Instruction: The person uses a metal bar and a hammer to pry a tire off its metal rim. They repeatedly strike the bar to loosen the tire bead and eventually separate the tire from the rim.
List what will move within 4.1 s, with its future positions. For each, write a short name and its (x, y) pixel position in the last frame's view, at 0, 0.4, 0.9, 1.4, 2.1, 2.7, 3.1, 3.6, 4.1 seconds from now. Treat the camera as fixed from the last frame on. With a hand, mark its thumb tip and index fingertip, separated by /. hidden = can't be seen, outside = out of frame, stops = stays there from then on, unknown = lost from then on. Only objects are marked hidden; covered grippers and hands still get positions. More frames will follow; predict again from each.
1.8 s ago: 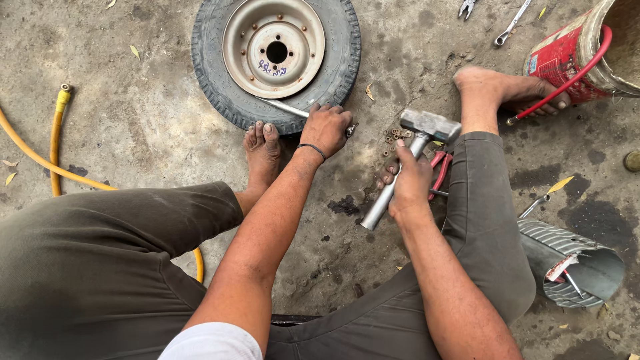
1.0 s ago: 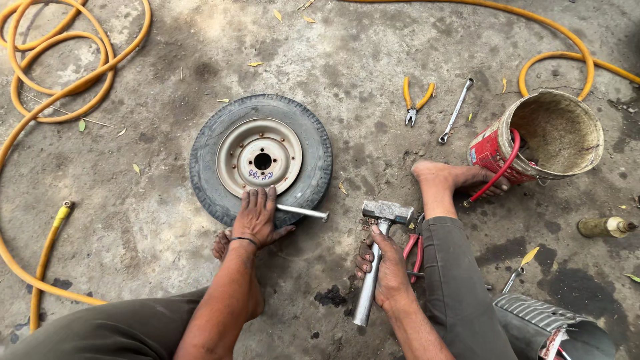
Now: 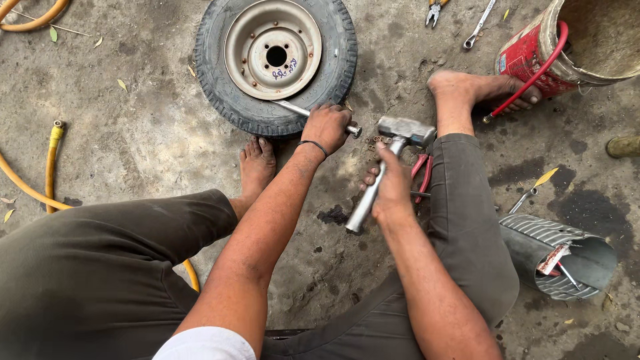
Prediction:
small worn rubber tire: (275, 57) (275, 57) (275, 57) (281, 53) (280, 70) (280, 70) (280, 70) (280, 78) (292, 54)
beige metal wheel rim: (273, 51) (273, 51) (273, 51) (280, 47) (277, 66) (277, 66) (277, 66) (278, 73) (291, 49)
steel hammer with metal handle: (390, 160) (351, 175) (338, 185) (394, 161) (518, 143) (387, 169) (406, 180) (389, 183) (409, 160)
steel pry bar: (316, 116) (289, 113) (297, 120) (304, 124) (348, 119) (325, 124) (310, 134) (309, 146) (367, 71)
left hand: (346, 123)/(346, 122) (329, 129)/(333, 131) (320, 134)/(323, 124) (301, 143)/(283, 88) (378, 120)/(373, 121) (350, 133)/(352, 136) (337, 144)/(339, 148) (297, 162)/(282, 105) (367, 97)/(328, 59)
right hand: (382, 141)/(383, 149) (336, 167)/(344, 172) (320, 185)/(328, 184) (380, 158)/(385, 158) (484, 124)/(482, 138) (384, 157)/(389, 164) (382, 165)/(385, 171) (376, 164)/(380, 177) (393, 147)/(396, 154)

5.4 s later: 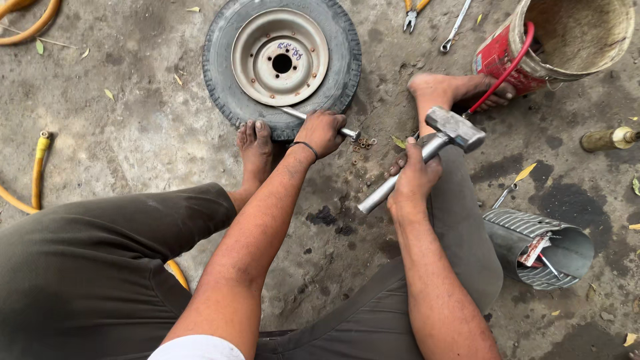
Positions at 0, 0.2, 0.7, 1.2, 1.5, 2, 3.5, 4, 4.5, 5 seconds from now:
small worn rubber tire: (282, 62) (282, 62) (282, 62) (296, 56) (301, 59) (233, 45) (252, 61) stops
beige metal wheel rim: (280, 58) (280, 58) (280, 58) (295, 51) (301, 46) (274, 35) (250, 57) stops
steel hammer with metal handle: (430, 152) (352, 176) (325, 182) (345, 181) (345, 181) (345, 181) (345, 181) (331, 176) (379, 151) (411, 157)
steel pry bar: (320, 122) (295, 122) (271, 128) (388, 133) (393, 136) (406, 128) (321, 120) (333, 112) (325, 103) (332, 114)
left hand: (341, 136)/(338, 134) (333, 142)/(332, 139) (320, 137)/(312, 134) (324, 130)/(315, 71) (324, 128)/(324, 66) (236, 30)/(209, 11) (353, 118)/(344, 118) (365, 112)/(352, 113) (350, 88)/(336, 102) (359, 117)/(353, 117)
right hand: (398, 147)/(401, 152) (341, 172)/(345, 176) (322, 196)/(333, 187) (366, 134)/(366, 146) (376, 131)/(377, 142) (383, 133)/(384, 143) (343, 172)/(349, 170) (351, 194)/(359, 178) (365, 164)/(374, 176) (381, 166)/(387, 169)

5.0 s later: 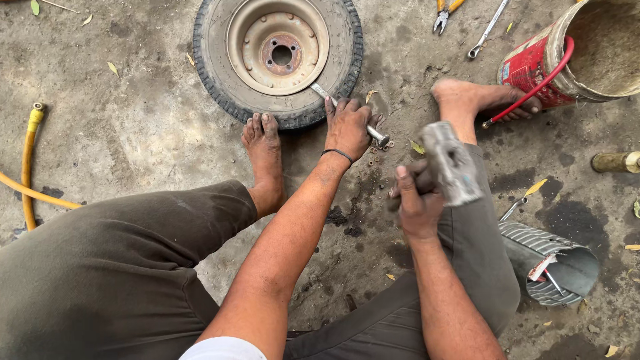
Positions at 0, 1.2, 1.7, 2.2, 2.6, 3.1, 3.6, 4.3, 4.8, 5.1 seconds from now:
small worn rubber tire: (279, 52) (279, 52) (279, 52) (279, 52) (279, 52) (284, 71) (277, 59) (277, 59) (277, 59) (281, 52)
beige metal wheel rim: (278, 47) (278, 47) (278, 47) (278, 47) (278, 47) (283, 68) (276, 56) (276, 56) (276, 56) (281, 48)
steel hammer with metal handle: (440, 172) (538, 180) (567, 167) (547, 159) (387, 165) (442, 158) (556, 184) (403, 163) (441, 175) (406, 164)
steel pry bar: (348, 114) (343, 103) (335, 106) (319, 129) (318, 112) (344, 110) (351, 112) (336, 110) (337, 116) (327, 112)
left hand: (376, 120)/(368, 120) (362, 114)/(360, 110) (355, 113)/(359, 111) (343, 135)/(345, 135) (331, 123)/(344, 101) (339, 127)/(301, 92) (364, 136)/(364, 100) (350, 128)/(354, 97) (346, 135)/(351, 106) (319, 126)/(317, 82)
right hand: (397, 173)/(401, 176) (508, 143)/(487, 159) (587, 144)/(550, 159) (501, 145)/(492, 162) (359, 165)/(363, 172) (398, 159)/(400, 165) (524, 149)/(500, 167) (387, 162)/(391, 166) (413, 164)/(407, 172) (375, 160)/(379, 168)

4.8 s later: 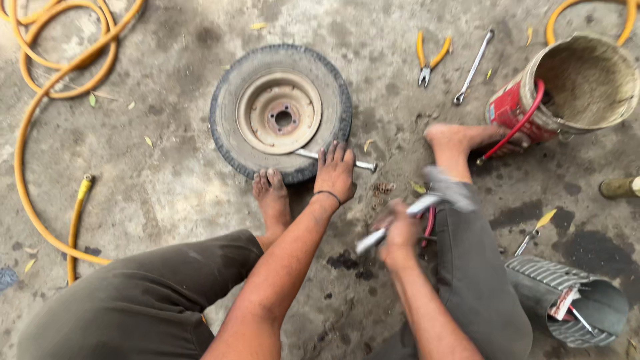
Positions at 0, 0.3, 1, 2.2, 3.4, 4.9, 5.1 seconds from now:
steel hammer with metal handle: (420, 206) (387, 197) (477, 184) (442, 190) (430, 204) (479, 208) (379, 198)
steel pry bar: (336, 160) (327, 157) (345, 134) (324, 158) (344, 139) (333, 162) (324, 159)
left hand: (346, 176)/(347, 150) (321, 170)/(316, 132) (371, 139)/(367, 116) (348, 186)/(349, 159) (356, 152)/(334, 117) (360, 194)/(355, 159) (352, 190)/(353, 157)
right hand: (405, 199)/(401, 206) (371, 197)/(376, 204) (445, 187)/(448, 198) (428, 179)/(429, 195) (412, 200)/(416, 212) (444, 189)/(439, 201) (360, 197)/(367, 204)

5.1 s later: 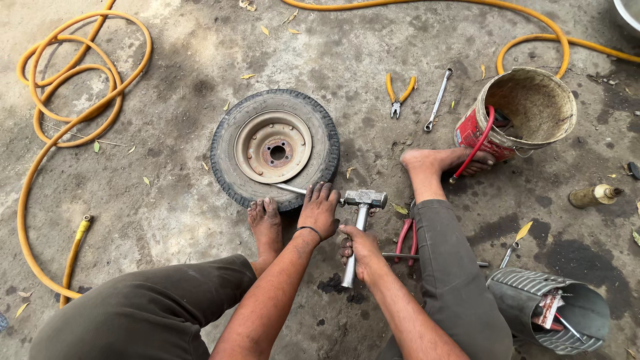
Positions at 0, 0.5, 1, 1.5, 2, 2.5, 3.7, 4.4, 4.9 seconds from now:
steel hammer with metal handle: (359, 226) (390, 225) (452, 219) (383, 229) (365, 238) (369, 242) (530, 236) (479, 247) (374, 234)
steel pry bar: (308, 193) (304, 202) (337, 175) (327, 197) (315, 198) (317, 203) (337, 193) (319, 205) (305, 206)
left hand: (335, 221)/(334, 190) (304, 220)/(277, 181) (356, 185)/(350, 168) (344, 217)/(345, 191) (338, 223)/(338, 201) (341, 233)/(338, 210) (355, 214)/(350, 189) (348, 229)/(345, 203) (299, 224)/(283, 184)
right hand: (342, 225)/(348, 232) (373, 223)/(378, 234) (429, 218)/(430, 229) (369, 230)/(374, 239) (346, 242)/(351, 248) (363, 238)/(367, 247) (496, 207)/(488, 218) (445, 222)/(440, 236) (359, 236)/(364, 241)

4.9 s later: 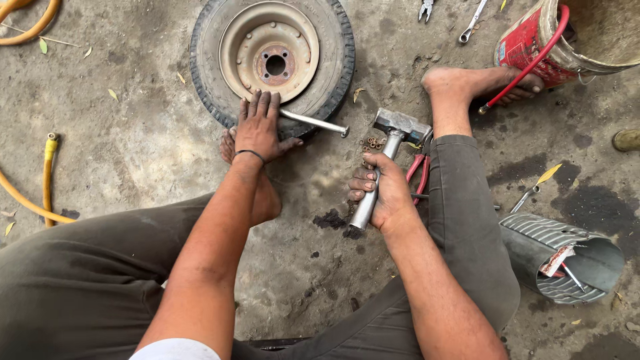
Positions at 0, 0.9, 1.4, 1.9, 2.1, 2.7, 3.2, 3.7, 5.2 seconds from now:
small worn rubber tire: (272, 60) (289, 58) (289, 58) (289, 58) (289, 58) (298, 55) (352, 99) (331, 116) (297, 117)
beige metal wheel rim: (270, 55) (287, 53) (287, 53) (287, 53) (287, 53) (298, 51) (329, 79) (378, 123) (202, 104)
steel hammer with metal handle: (387, 155) (514, 163) (470, 150) (395, 153) (427, 153) (423, 156) (427, 158) (362, 145) (333, 239)
steel pry bar: (306, 120) (342, 111) (323, 113) (296, 126) (301, 144) (406, 235) stops
left hand: (300, 140)/(280, 91) (364, 119)/(361, 110) (353, 128)/(350, 125) (334, 156)/(328, 154) (352, 155)/(338, 157) (322, 140)/(328, 81) (357, 68)/(346, 37) (293, 42)/(325, 45) (157, 98)/(169, 101)
right hand: (369, 157)/(375, 163) (467, 146)/(463, 158) (424, 146)/(424, 158) (372, 158)/(377, 164) (406, 144)/(411, 157) (409, 146)/(414, 162) (415, 150)/(416, 158) (346, 148)/(346, 154) (347, 140)/(388, 100)

